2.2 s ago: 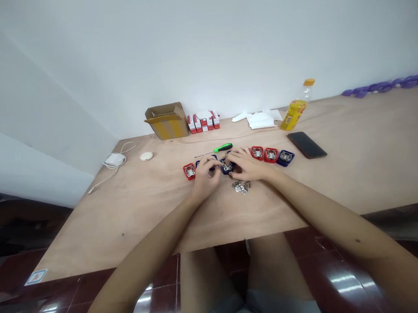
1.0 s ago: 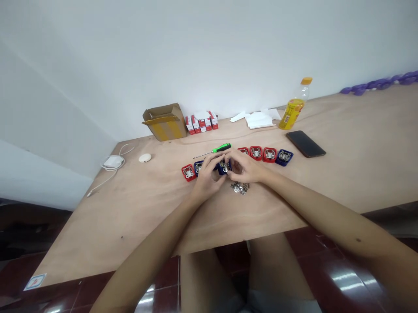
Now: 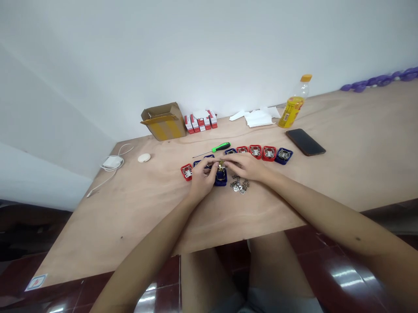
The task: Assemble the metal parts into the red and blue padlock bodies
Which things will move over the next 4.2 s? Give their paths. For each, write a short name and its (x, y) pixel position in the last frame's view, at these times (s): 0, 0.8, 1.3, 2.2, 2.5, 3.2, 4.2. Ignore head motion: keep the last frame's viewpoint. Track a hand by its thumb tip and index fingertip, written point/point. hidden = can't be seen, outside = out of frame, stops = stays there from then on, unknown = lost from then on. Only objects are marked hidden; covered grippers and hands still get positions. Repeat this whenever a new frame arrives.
right hand: (226, 164)/(218, 160) (234, 186)/(234, 183) (233, 184)/(234, 182) (228, 161)/(220, 161) (225, 165)/(219, 160) (225, 162)/(230, 164) (226, 162)/(230, 167)

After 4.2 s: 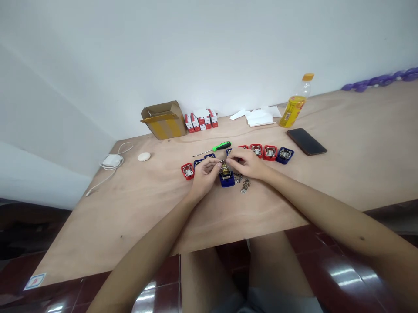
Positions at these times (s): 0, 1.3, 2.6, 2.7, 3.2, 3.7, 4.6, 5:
blue padlock body: (227, 177) (217, 171) (219, 173) (219, 173) (219, 172) (222, 176) (223, 178) (224, 181)
left hand: (224, 163)/(221, 164) (212, 156)/(210, 157) (216, 158)/(214, 159) (216, 158)/(214, 159) (216, 158)/(214, 159) (222, 162)/(219, 163) (224, 163)/(221, 165) (224, 165)/(222, 167)
right hand: (227, 161)/(230, 166) (232, 169)/(231, 172) (239, 178)/(241, 178) (239, 178)/(241, 178) (240, 178)/(241, 178) (233, 161)/(231, 161) (228, 163)/(224, 159) (227, 161)/(224, 159)

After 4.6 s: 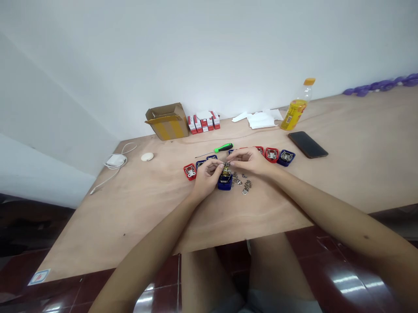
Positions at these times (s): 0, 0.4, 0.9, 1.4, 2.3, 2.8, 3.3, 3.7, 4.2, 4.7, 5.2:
blue padlock body: (225, 179) (226, 181) (230, 178) (233, 166) (237, 174) (235, 180) (235, 178) (236, 178) (225, 178) stops
left hand: (226, 164)/(223, 166) (226, 166)/(224, 168) (224, 164)/(223, 164) (228, 181)/(235, 181) (223, 166)/(224, 164) (227, 166)/(224, 165) (227, 168)/(224, 164) (229, 168)/(225, 164) (223, 163)/(223, 161) stops
right hand: (230, 164)/(226, 161) (229, 163)/(226, 160) (226, 164)/(224, 161) (232, 154)/(232, 150) (229, 162)/(228, 157) (227, 168)/(225, 162) (227, 167)/(226, 161) (227, 166)/(227, 162) (227, 164)/(224, 158) (228, 164)/(225, 158) (228, 163)/(226, 160)

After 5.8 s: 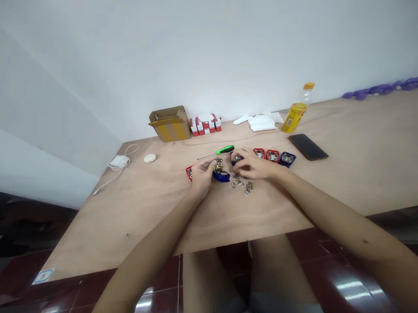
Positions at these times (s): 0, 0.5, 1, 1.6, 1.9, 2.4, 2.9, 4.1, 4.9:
left hand: (219, 160)/(218, 157) (220, 160)/(218, 158) (220, 160)/(219, 158) (220, 160)/(219, 158) (221, 161)/(219, 159) (224, 164)/(222, 162) (226, 165)/(224, 163) stops
right hand: (238, 171)/(235, 175) (237, 171)/(231, 175) (237, 170)/(232, 176) (233, 170)/(231, 174) (230, 172)/(230, 173) (231, 164)/(226, 165) (229, 167)/(226, 169) (230, 169)/(228, 169) (230, 169)/(229, 169)

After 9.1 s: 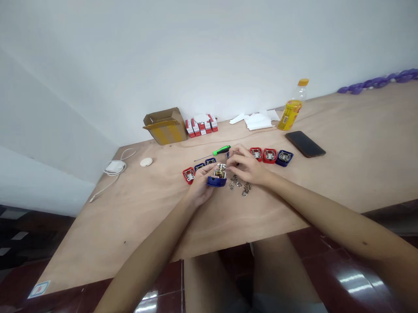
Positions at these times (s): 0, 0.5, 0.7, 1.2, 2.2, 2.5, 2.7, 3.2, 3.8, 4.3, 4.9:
right hand: (229, 166)/(223, 167) (228, 167)/(226, 168) (230, 163)/(227, 165) (224, 166)/(223, 165) (223, 166)/(223, 165) (224, 165)/(222, 166) (223, 165)/(224, 165) (225, 163)/(224, 168) (223, 165)/(223, 163) (224, 163)/(221, 165) (246, 174)/(241, 176)

